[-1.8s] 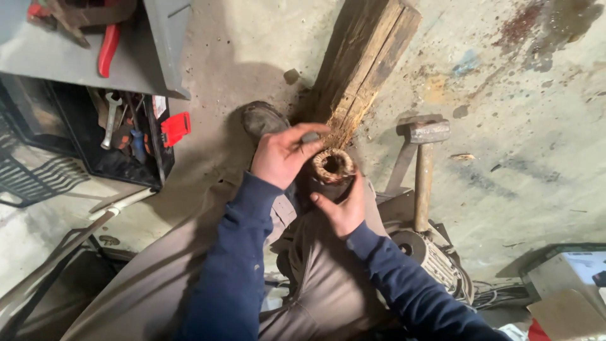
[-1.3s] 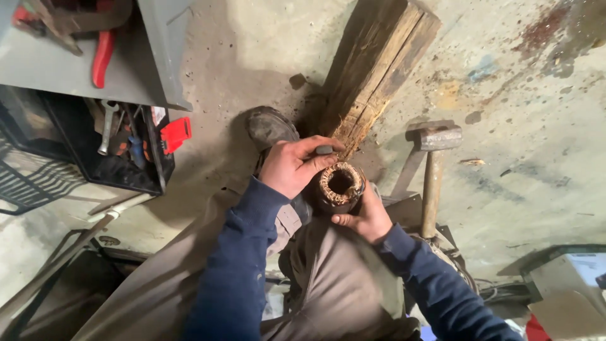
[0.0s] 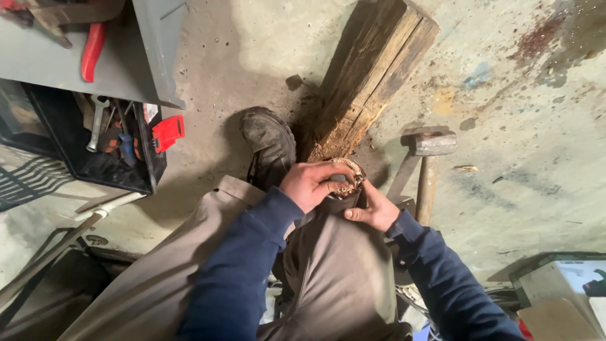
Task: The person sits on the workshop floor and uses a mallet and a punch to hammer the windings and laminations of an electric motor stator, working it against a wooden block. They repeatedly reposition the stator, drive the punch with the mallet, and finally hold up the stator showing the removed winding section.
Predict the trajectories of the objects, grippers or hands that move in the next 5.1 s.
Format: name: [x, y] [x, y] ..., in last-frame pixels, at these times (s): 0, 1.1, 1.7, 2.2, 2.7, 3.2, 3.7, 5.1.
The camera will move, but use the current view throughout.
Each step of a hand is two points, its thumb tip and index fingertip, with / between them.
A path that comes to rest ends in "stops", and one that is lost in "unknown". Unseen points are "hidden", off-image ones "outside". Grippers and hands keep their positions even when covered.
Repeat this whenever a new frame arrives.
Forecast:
motor stator with copper windings: [344, 184] hidden hidden hidden hidden hidden [359, 183] [340, 171]
steel punch: [337, 179] [351, 169] [355, 159] [356, 161] [356, 167] [356, 176] [337, 180] [336, 170]
wooden-handled steel mallet: [430, 169] [436, 164] [451, 179] [577, 220] [570, 203] outside [434, 178] [406, 175]
left hand: [344, 184]/[350, 174] [364, 167]/[352, 166] [364, 161]/[348, 151] [365, 163]/[349, 160] [363, 168]/[350, 162] [363, 176]/[352, 170] [354, 172]/[346, 165] [354, 168]/[344, 160]
right hand: [345, 215]/[346, 171] [420, 175]/[438, 166] [438, 218]/[475, 174] [519, 247]/[577, 188] [515, 237]/[525, 207] [552, 277]/[549, 265] [422, 205]/[427, 194] [326, 210]/[350, 166]

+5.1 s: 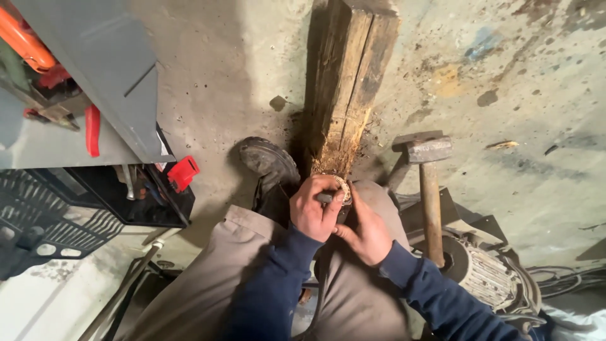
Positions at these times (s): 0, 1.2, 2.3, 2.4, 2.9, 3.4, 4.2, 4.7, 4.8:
motor stator with copper windings: [336, 193] [350, 202] hidden hidden hidden hidden [318, 204] [319, 215] [318, 216]
steel punch: [325, 198] [337, 178] [339, 174] [339, 174] [338, 177] [341, 192] [281, 214] [263, 169] [259, 184]
wooden-handled steel mallet: [429, 176] [429, 176] [416, 177] outside [484, 197] [392, 205] [424, 159] stops
left hand: [343, 192]/[332, 186] [349, 178]/[330, 171] [346, 178]/[328, 171] [347, 179]/[331, 172] [344, 178]/[330, 172] [348, 193]/[330, 176] [294, 198]/[295, 190] [282, 176]/[269, 170] [265, 195]/[252, 175]
right hand: [332, 231]/[352, 183] [331, 232]/[364, 183] [437, 227]/[439, 207] [526, 215]/[509, 211] [445, 241]/[448, 237] [395, 236]/[408, 225] [333, 233]/[357, 180] [322, 243]/[336, 195] [322, 244]/[336, 195]

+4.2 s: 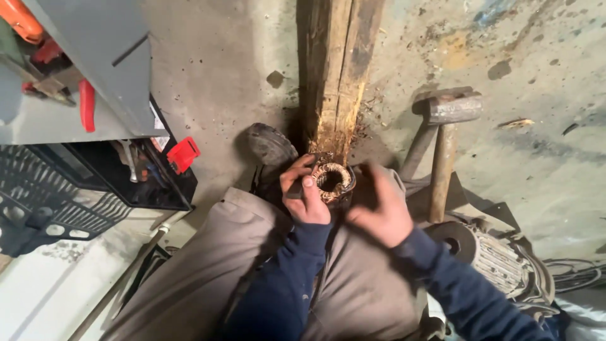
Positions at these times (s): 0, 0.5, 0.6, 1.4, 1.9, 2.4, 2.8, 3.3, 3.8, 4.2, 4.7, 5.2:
motor stator with copper windings: [332, 184] [334, 198] [333, 199] [326, 200] [321, 202] [327, 213] [294, 250] [301, 262] [315, 232] [326, 191] [332, 185] [334, 188]
steel punch: [294, 194] [275, 146] [271, 161] [300, 181] [285, 176] [288, 195] [257, 225] [272, 206] [260, 171] [316, 180] [316, 175] [326, 182]
left hand: [307, 177]/[308, 171] [295, 152]/[281, 148] [277, 172]/[264, 153] [309, 202]/[310, 181] [299, 194]/[308, 177] [298, 232]/[316, 177] [259, 265]/[297, 202] [276, 243]/[292, 191] [289, 203]/[299, 169] [321, 187]/[332, 180] [324, 183]/[334, 174] [328, 185]/[333, 173]
right hand: [349, 214]/[373, 159] [337, 227]/[351, 176] [338, 228]/[351, 175] [335, 233]/[345, 188] [307, 229]/[324, 185] [307, 256]/[324, 198] [273, 297]/[298, 235] [258, 327]/[277, 279] [296, 255]/[323, 216] [315, 212]/[346, 173] [333, 208]/[356, 160] [330, 208]/[352, 161]

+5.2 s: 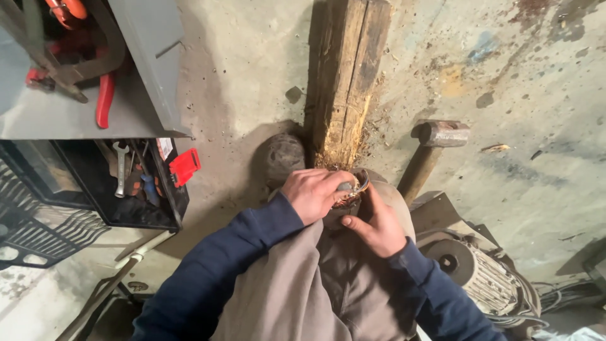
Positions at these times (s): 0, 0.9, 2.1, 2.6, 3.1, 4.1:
motor stator with copper windings: [347, 197] [345, 201] [330, 222] [333, 221] [329, 216] [323, 200]
steel punch: [344, 188] [349, 175] [338, 196] [346, 198] [317, 195] [294, 181]
wooden-handled steel mallet: [433, 153] [436, 144] outside [500, 313] [431, 211] [400, 175]
left hand: [345, 192]/[351, 178] [361, 184]/[351, 167] [349, 205]/[343, 190] [355, 206]/[347, 195] [331, 200]/[331, 194] [307, 183]/[309, 172]
right hand: [341, 222]/[361, 175] [414, 171]/[432, 162] [532, 292]/[602, 240] [440, 315]/[496, 304] [417, 249]/[442, 213] [311, 247]/[342, 184]

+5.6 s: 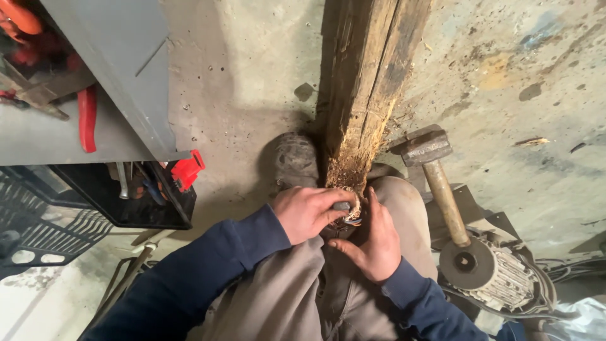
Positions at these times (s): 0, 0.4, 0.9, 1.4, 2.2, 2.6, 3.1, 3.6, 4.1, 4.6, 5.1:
motor stator with copper windings: [347, 214] [346, 214] [342, 233] [342, 240] [340, 230] [344, 215] [345, 226] [344, 235] [342, 230] [348, 231] [348, 234]
steel punch: [340, 207] [348, 216] [331, 211] [340, 209] [344, 200] [350, 189] [354, 199] [353, 199] [352, 200] [357, 202] [358, 201]
wooden-handled steel mallet: [435, 174] [435, 174] [435, 174] [434, 169] [447, 282] [434, 283] [414, 261] [381, 248] outside [444, 262] [396, 234]
left hand: [343, 214]/[353, 197] [343, 219]/[354, 206] [349, 219]/[351, 205] [353, 220]/[356, 210] [353, 214]/[354, 204] [361, 205]/[357, 187] [361, 215]/[359, 193] [368, 213]/[364, 204] [367, 204]/[364, 198] [369, 206]/[365, 201] [371, 218]/[370, 210]
right hand: [331, 243]/[374, 187] [330, 241]/[372, 184] [321, 255]/[368, 193] [429, 191]/[454, 174] [441, 315]/[472, 299] [430, 316]/[457, 299] [405, 286]/[431, 265] [384, 278]/[398, 256] [471, 335]/[510, 332] [440, 291]/[442, 272] [413, 262]/[425, 250]

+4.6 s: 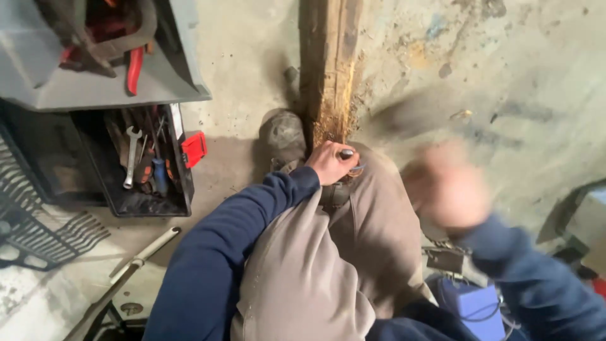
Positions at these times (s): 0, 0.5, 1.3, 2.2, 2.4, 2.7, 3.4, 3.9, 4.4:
motor stator with copper windings: [341, 185] [342, 183] [340, 183] [342, 178] [344, 161] [333, 152] [331, 138] [337, 155] [341, 150]
steel punch: [345, 154] [345, 154] [346, 154] [338, 156] [330, 144] [311, 122] [317, 123] [250, 103] [304, 119]
wooden-handled steel mallet: [421, 142] [381, 155] [416, 147] [428, 169] [412, 177] [400, 150] [415, 115] stops
left hand: [355, 153]/[351, 155] [359, 158]/[357, 157] [357, 159]/[357, 160] [352, 161]/[356, 163] [345, 140]/[350, 141] [329, 119]/[338, 124] [320, 109]/[327, 117] [263, 99]/[269, 100] [309, 115]/[309, 106]
right hand: [427, 178]/[422, 154] [400, 178]/[407, 165] [391, 189]/[403, 171] [419, 188]/[419, 179] [400, 199]/[401, 187] [397, 171]/[398, 159] [314, 162]/[337, 118] [329, 182]/[344, 138] [333, 177]/[341, 137]

